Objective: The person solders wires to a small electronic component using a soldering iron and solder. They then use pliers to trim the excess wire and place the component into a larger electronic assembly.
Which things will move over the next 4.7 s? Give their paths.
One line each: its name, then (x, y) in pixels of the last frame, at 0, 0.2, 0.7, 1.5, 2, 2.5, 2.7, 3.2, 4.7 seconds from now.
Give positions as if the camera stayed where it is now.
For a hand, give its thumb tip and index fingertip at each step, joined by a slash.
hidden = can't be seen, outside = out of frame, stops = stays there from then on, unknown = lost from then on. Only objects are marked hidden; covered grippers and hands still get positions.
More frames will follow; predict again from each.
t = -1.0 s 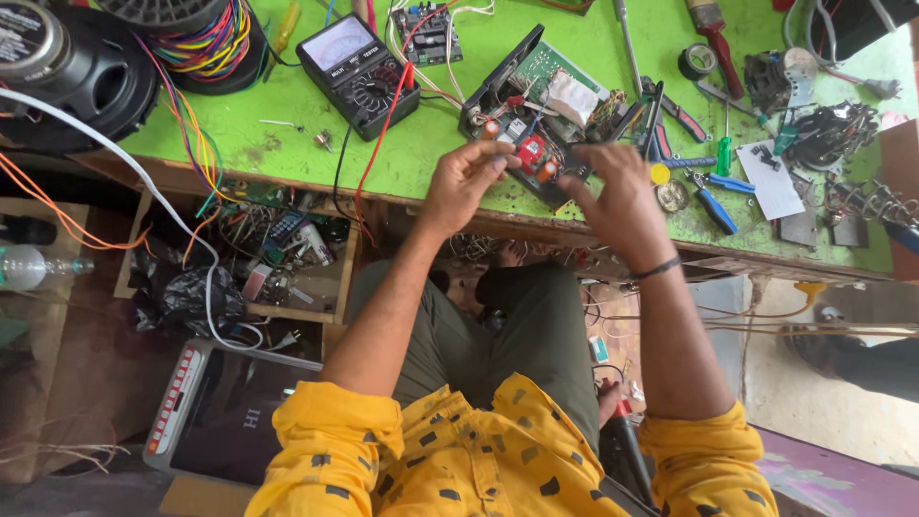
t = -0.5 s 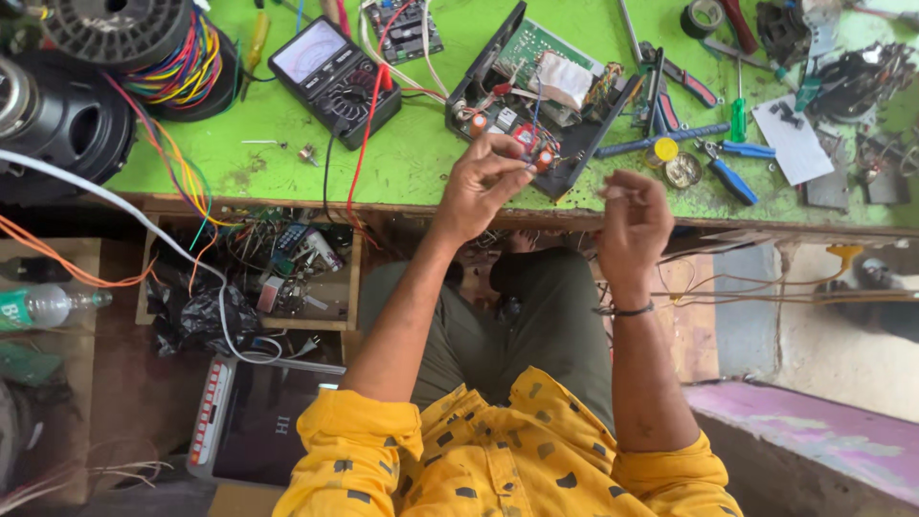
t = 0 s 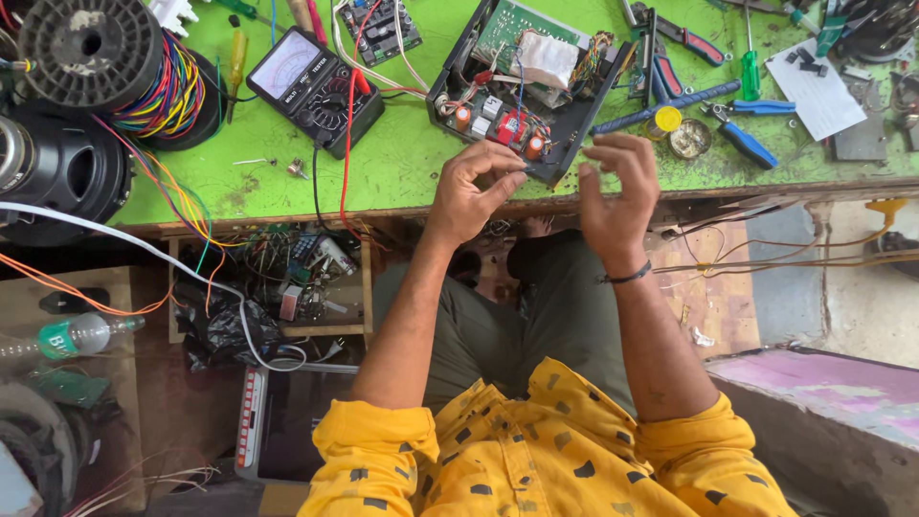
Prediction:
thin bare wire strand: (528, 171) (532, 173) (527, 181) (568, 151) (557, 169) (550, 144) (540, 134) (509, 100) (615, 117)
left hand: (521, 178)/(520, 171) (524, 182)/(525, 170) (519, 187)/(520, 176) (505, 159)/(509, 146) (477, 169)/(477, 179) (461, 130)/(459, 151) (451, 119)/(454, 138) (432, 74)/(441, 83) (609, 81)/(624, 72)
right hand: (588, 164)/(589, 153) (544, 187)/(549, 167) (534, 184)/(541, 178) (633, 150)/(632, 151) (639, 165)/(638, 166) (641, 155)/(640, 154) (632, 148)/(631, 149) (594, 119)/(597, 119) (609, 148)/(614, 141)

